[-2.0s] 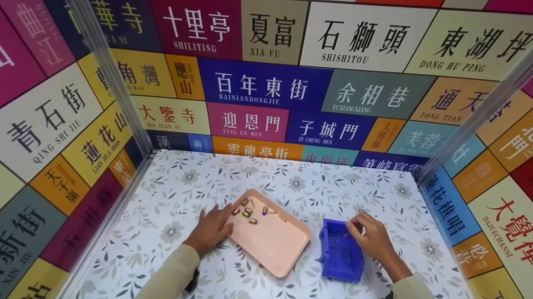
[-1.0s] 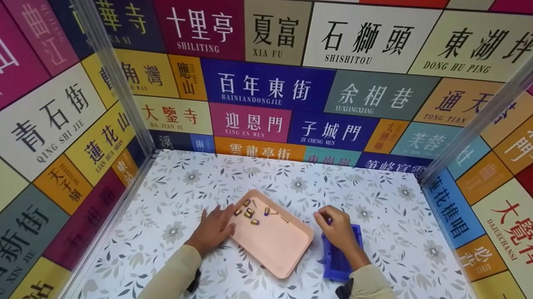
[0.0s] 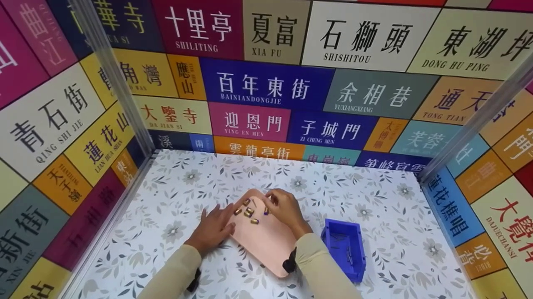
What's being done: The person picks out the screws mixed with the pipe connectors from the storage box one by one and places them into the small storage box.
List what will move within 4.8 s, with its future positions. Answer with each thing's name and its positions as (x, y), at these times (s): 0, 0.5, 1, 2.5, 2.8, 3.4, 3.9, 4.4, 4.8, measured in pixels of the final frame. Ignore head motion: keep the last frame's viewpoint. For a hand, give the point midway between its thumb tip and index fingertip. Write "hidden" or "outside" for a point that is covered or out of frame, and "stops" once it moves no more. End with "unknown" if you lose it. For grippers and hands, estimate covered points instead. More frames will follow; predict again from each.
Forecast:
right hand: (270, 194) (261, 195) (258, 198) stops

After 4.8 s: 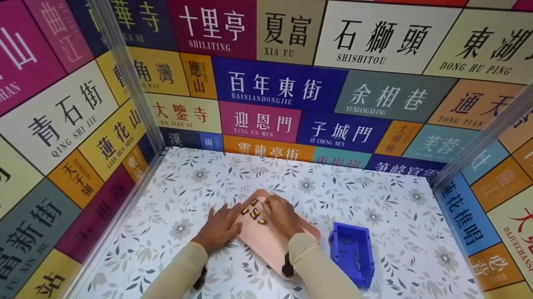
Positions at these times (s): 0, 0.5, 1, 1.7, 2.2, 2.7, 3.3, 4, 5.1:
small dark metal screw: hidden hidden hidden (288, 195) (300, 195) (319, 200) (341, 213) (351, 221) (354, 221)
right hand: (268, 200) (274, 195) (279, 194) (295, 193) (308, 193) (329, 199) (350, 213) (360, 220) (364, 221)

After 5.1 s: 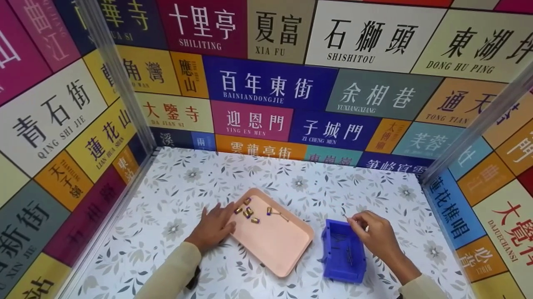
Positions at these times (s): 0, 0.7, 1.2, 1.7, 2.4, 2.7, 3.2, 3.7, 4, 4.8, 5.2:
right hand: (355, 217) (355, 217) (355, 217) (335, 212) (295, 198) (287, 197) (279, 201) (276, 204) stops

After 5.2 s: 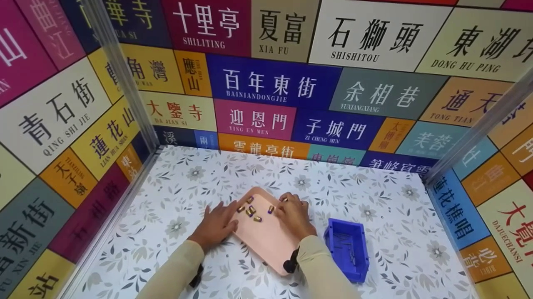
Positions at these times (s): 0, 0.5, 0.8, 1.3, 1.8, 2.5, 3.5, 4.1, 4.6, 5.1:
small dark metal screw: hidden hidden hidden hidden (316, 188) (350, 196) (354, 214) (355, 219) hidden hidden
right hand: (281, 207) (282, 204) (283, 201) (295, 192) (322, 185) (357, 193) (361, 211) (362, 216) stops

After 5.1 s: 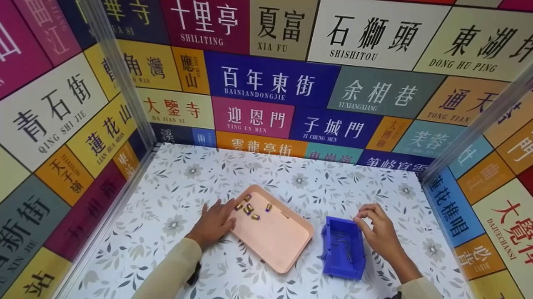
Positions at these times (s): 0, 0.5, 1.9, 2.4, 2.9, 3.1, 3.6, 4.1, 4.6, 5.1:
right hand: (361, 215) (361, 217) (331, 210) (311, 201) (298, 198) (295, 200) (290, 204) (285, 208) stops

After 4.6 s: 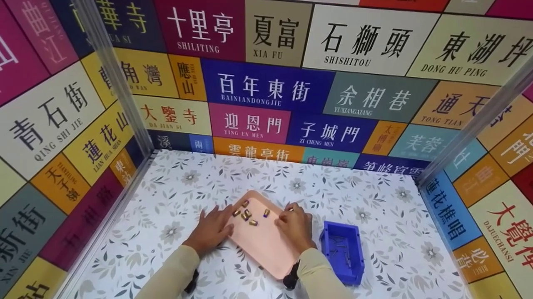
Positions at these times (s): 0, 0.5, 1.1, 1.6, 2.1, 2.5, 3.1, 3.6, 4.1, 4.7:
small dark metal screw: hidden hidden hidden hidden hidden hidden (282, 209) (286, 208) (293, 207) (304, 206)
right hand: (282, 215) (283, 215) (284, 216) (284, 216) (284, 214) (285, 212) (286, 207) (291, 204) (298, 204) (310, 202)

